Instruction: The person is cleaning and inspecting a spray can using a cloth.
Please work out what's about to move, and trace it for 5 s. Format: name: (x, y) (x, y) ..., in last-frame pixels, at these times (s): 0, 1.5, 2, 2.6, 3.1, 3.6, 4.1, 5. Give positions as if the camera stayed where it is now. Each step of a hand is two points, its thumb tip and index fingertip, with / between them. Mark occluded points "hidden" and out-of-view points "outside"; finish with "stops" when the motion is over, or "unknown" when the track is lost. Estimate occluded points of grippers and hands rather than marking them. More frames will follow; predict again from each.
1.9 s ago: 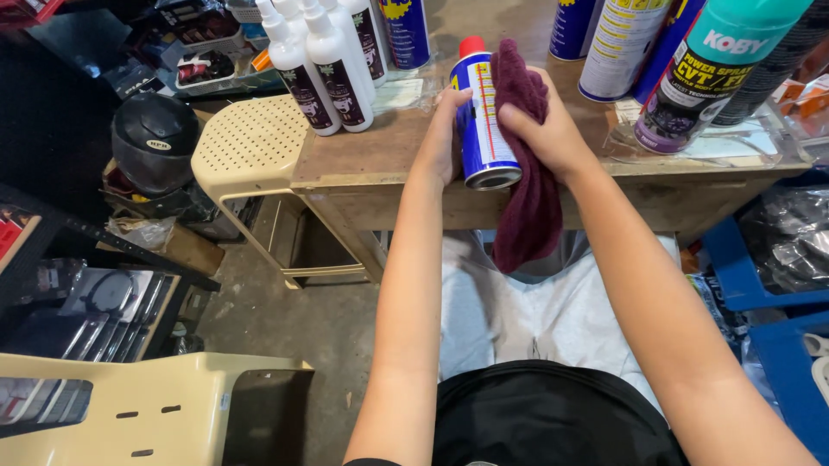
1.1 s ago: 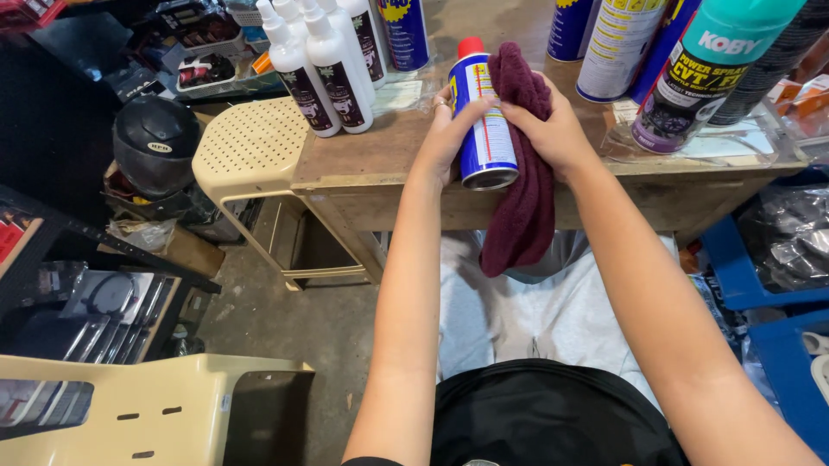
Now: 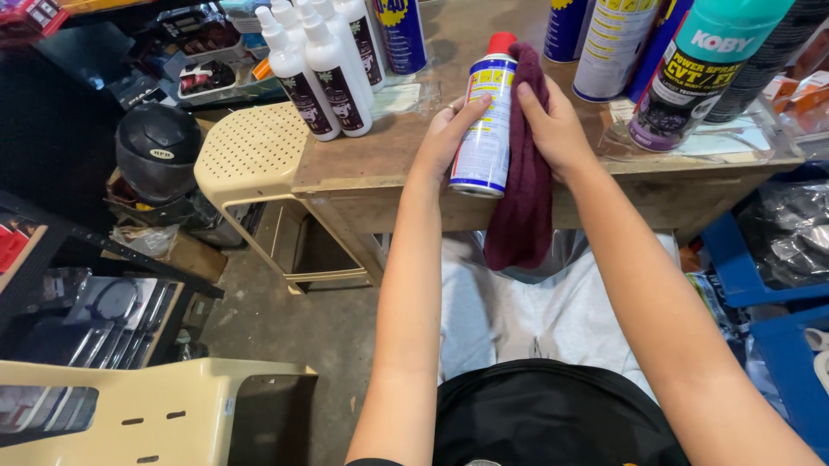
blue and white WD-40 can with red cap: (487, 120) (469, 120) (449, 115) (466, 113) (483, 119) stops
maroon cloth: (523, 171) (519, 176) (516, 187) (515, 181) (526, 192) stops
left hand: (484, 103)/(492, 100) (462, 94)/(477, 94) (451, 81)/(448, 90) (465, 88)/(467, 94) (486, 100)/(481, 91) (470, 98)/(474, 106) (479, 95)/(481, 102) (481, 92)/(478, 102)
right hand: (524, 91)/(517, 74) (493, 153)/(488, 94) (488, 142)/(483, 117) (485, 181)/(487, 95) (491, 126)/(499, 140) (492, 122)/(509, 133) (495, 115)/(511, 133) (498, 113)/(511, 132)

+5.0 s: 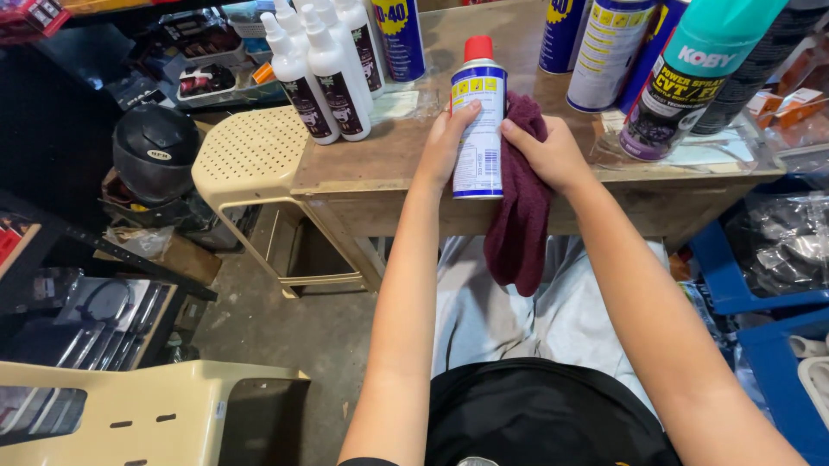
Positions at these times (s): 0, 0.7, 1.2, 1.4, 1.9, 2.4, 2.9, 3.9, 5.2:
blue and white WD-40 can with red cap: (478, 123) (476, 125) (477, 125) (476, 126) (477, 125) (474, 127) (478, 130) (472, 110) (503, 122)
maroon cloth: (521, 197) (520, 196) (519, 196) (519, 196) (518, 196) (518, 196) (519, 199) (468, 187) (534, 216)
left hand: (480, 98)/(477, 108) (478, 99)/(472, 113) (477, 102)/(476, 106) (475, 103)/(475, 105) (478, 97)/(481, 104) (477, 100)/(480, 107) (484, 106)/(481, 110) (461, 112)/(474, 112) (495, 122)/(470, 101)
right hand: (497, 119)/(509, 137) (494, 121)/(507, 138) (492, 123)/(506, 141) (493, 122)/(506, 139) (493, 123)/(507, 140) (492, 123)/(504, 140) (511, 106)/(498, 102) (446, 171)/(452, 132) (510, 160)/(524, 116)

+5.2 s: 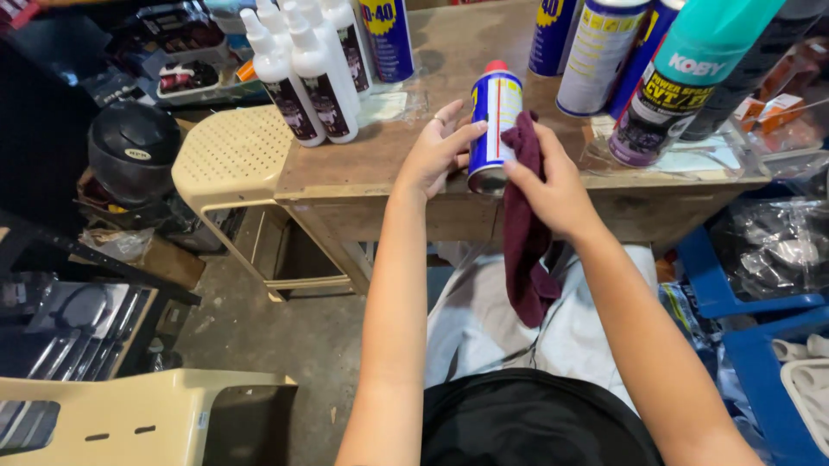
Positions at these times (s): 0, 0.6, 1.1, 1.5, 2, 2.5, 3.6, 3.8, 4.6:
left hand: (486, 127)/(460, 104) (495, 135)/(471, 98) (481, 115)/(469, 101) (487, 118)/(470, 103) (519, 114)/(475, 101) (516, 109)/(483, 108) (508, 115)/(478, 109) (506, 120)/(477, 109) (505, 122)/(471, 110)
right hand: (502, 166)/(516, 121) (519, 129)/(521, 110) (506, 119)/(509, 116) (498, 123)/(509, 113) (501, 121)/(509, 112) (498, 119)/(510, 108) (502, 123)/(513, 113) stops

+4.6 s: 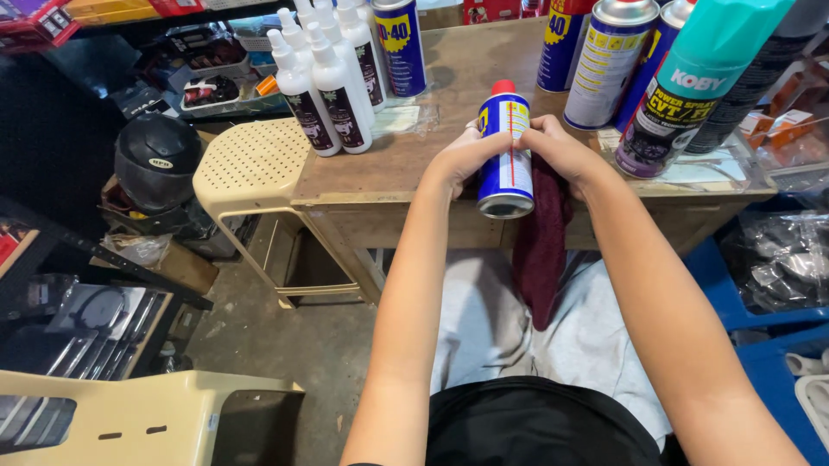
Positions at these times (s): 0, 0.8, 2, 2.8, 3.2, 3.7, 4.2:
left hand: (518, 135)/(485, 124) (524, 119)/(489, 121) (512, 132)/(489, 118) (531, 118)/(495, 121) (521, 122)/(492, 123) (521, 128)/(491, 121) (520, 132)/(489, 120)

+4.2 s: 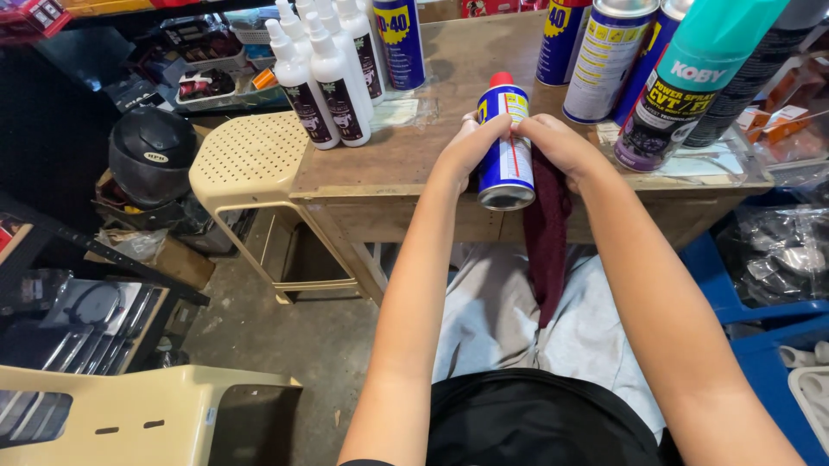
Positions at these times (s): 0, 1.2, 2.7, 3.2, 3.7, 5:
left hand: (517, 128)/(486, 116) (512, 125)/(487, 115) (495, 106)/(488, 116) (512, 115)/(486, 115) (508, 133)/(487, 115) (503, 135)/(486, 111)
right hand: (508, 125)/(512, 127) (517, 136)/(517, 125) (532, 95)/(506, 125) (527, 105)/(519, 117) (522, 112)/(512, 124) (532, 123)/(519, 133)

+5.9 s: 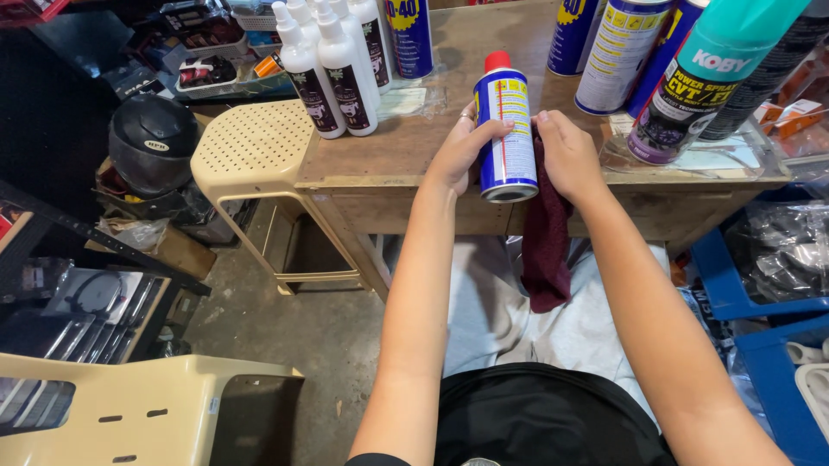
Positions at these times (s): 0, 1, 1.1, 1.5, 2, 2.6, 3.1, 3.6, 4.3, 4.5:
maroon cloth: (547, 227) (553, 230) (549, 227) (536, 206) (533, 222) (543, 226) (546, 227) (519, 221) (530, 210) (533, 220)
left hand: (509, 122)/(489, 97) (510, 120)/(491, 96) (509, 120)/(490, 96) (503, 132)/(498, 100) (504, 131)/(496, 110) (504, 131)/(502, 116) (505, 132)/(502, 116) (507, 134)/(504, 116) (509, 130)/(489, 100) (508, 129)/(491, 99)
right hand: (541, 115)/(527, 122) (539, 112)/(525, 129) (538, 106)/(526, 127) (532, 16)/outside (462, 68)/(479, 68) (454, 97)/(473, 97) (455, 99)/(475, 109) (478, 75)/(488, 92) (553, 88)/(537, 106) (538, 95)/(537, 84)

